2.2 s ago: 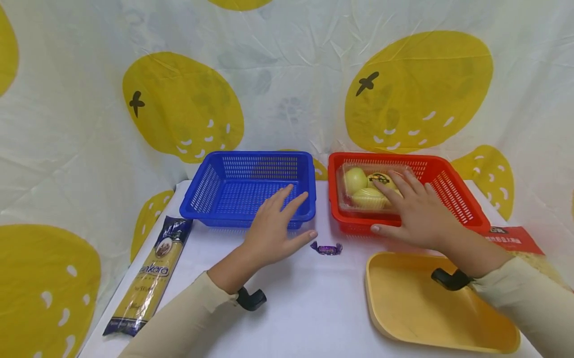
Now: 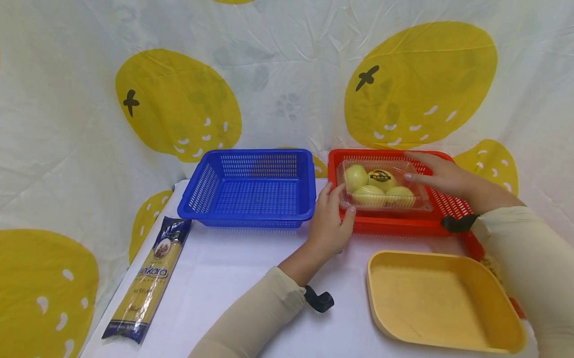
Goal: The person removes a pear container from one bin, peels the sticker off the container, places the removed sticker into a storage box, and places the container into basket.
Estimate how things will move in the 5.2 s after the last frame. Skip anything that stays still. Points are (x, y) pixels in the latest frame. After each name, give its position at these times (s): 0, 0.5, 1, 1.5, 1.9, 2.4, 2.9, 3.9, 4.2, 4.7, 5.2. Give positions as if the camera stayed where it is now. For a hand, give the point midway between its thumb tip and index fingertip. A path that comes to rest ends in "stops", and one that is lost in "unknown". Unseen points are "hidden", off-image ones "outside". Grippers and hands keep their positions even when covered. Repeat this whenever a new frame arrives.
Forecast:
clear plastic container of pears: (383, 185) (383, 185) (383, 185) (383, 185) (383, 185) (385, 184) (385, 185) (389, 180) (392, 176) (401, 176) (399, 177)
black and gold sticker: (380, 176) (380, 176) (380, 176) (380, 176) (380, 176) (381, 176) (380, 175) (382, 170) (387, 165) (394, 163) (392, 162)
left hand: (356, 195) (352, 200) (349, 201) (350, 201) (350, 200) (351, 200) (351, 200) (353, 200) (357, 199) (356, 189) (345, 177)
right hand: (412, 166) (418, 163) (420, 166) (415, 168) (414, 169) (415, 166) (416, 165) (419, 158) (425, 156) (438, 153) (440, 154)

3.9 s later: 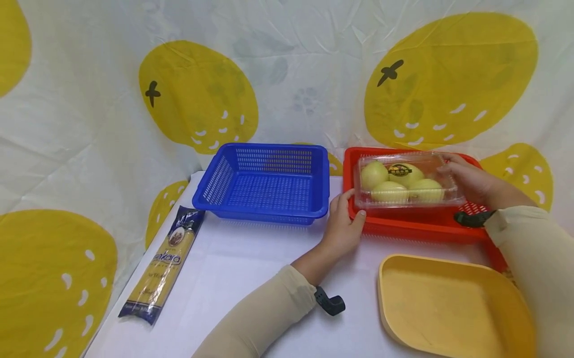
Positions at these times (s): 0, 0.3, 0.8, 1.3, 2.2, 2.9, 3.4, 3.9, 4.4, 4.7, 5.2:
clear plastic container of pears: (408, 180) (411, 177) (421, 176) (418, 176) hidden (327, 222) (291, 241) (264, 259) (248, 267) stops
black and gold sticker: (400, 170) (406, 165) (414, 163) (412, 162) hidden (324, 206) (290, 224) (262, 243) (246, 255) stops
left hand: (368, 200) (372, 199) (372, 188) (361, 175) (322, 170) (273, 184) (241, 206) (219, 224) (215, 236) stops
right hand: (441, 159) (448, 157) (463, 155) (466, 156) unknown

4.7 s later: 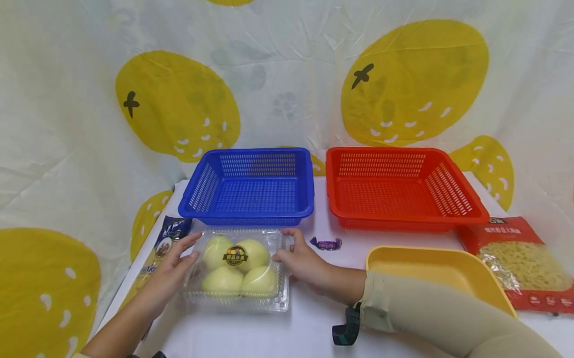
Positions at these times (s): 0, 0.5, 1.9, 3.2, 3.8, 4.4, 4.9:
left hand: (204, 243) (207, 241) (209, 236) stops
right hand: (283, 246) (281, 247) (247, 249) (242, 244) (238, 244) (234, 244) (244, 239)

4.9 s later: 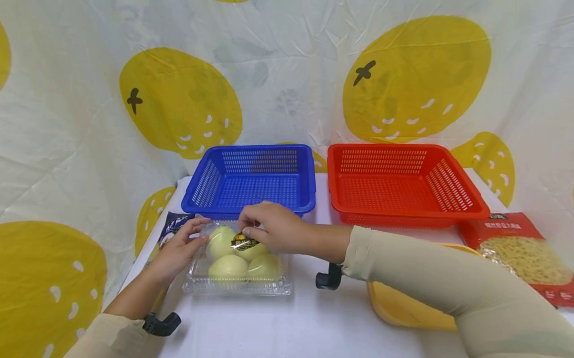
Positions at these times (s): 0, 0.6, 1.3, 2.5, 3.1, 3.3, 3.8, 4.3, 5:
black and gold sticker: (244, 242) (286, 245) (334, 247) (411, 279) (416, 285) stops
left hand: (213, 228) (213, 230) (213, 230) (213, 229) (212, 230) (212, 230) (212, 230) (209, 227) (194, 212)
right hand: (247, 234) (289, 236) (339, 241) (414, 273) (419, 281) (418, 281) (416, 284) (404, 274) (358, 242)

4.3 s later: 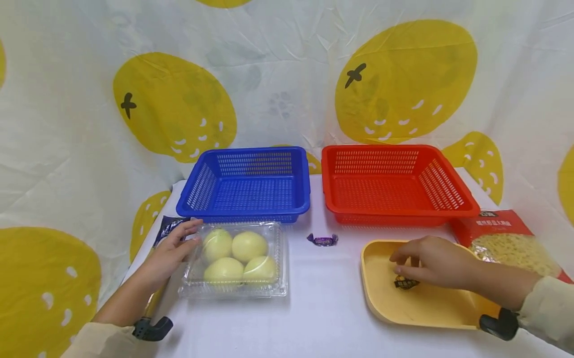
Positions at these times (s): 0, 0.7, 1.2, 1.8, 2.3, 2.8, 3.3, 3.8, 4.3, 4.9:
clear plastic container of pears: (236, 260) (236, 260) (236, 260) (236, 260) (236, 260) (235, 260) (235, 261) (238, 260) (242, 263) (253, 248)
left hand: (205, 230) (189, 215) (186, 209) (190, 208) stops
right hand: (397, 272) (352, 241) (302, 236) (282, 232) (273, 230) (274, 232) (275, 234) (279, 234) (285, 233) (300, 212)

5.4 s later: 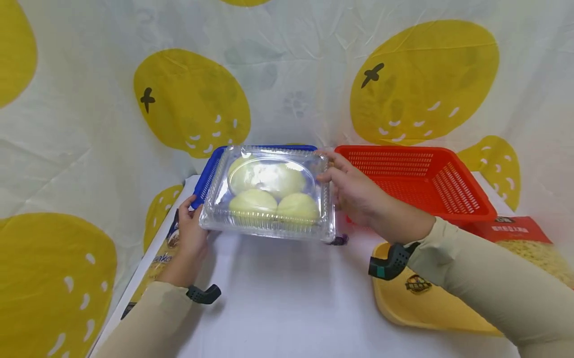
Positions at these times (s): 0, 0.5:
clear plastic container of pears: (270, 193) (269, 162)
right hand: (324, 164) (317, 137)

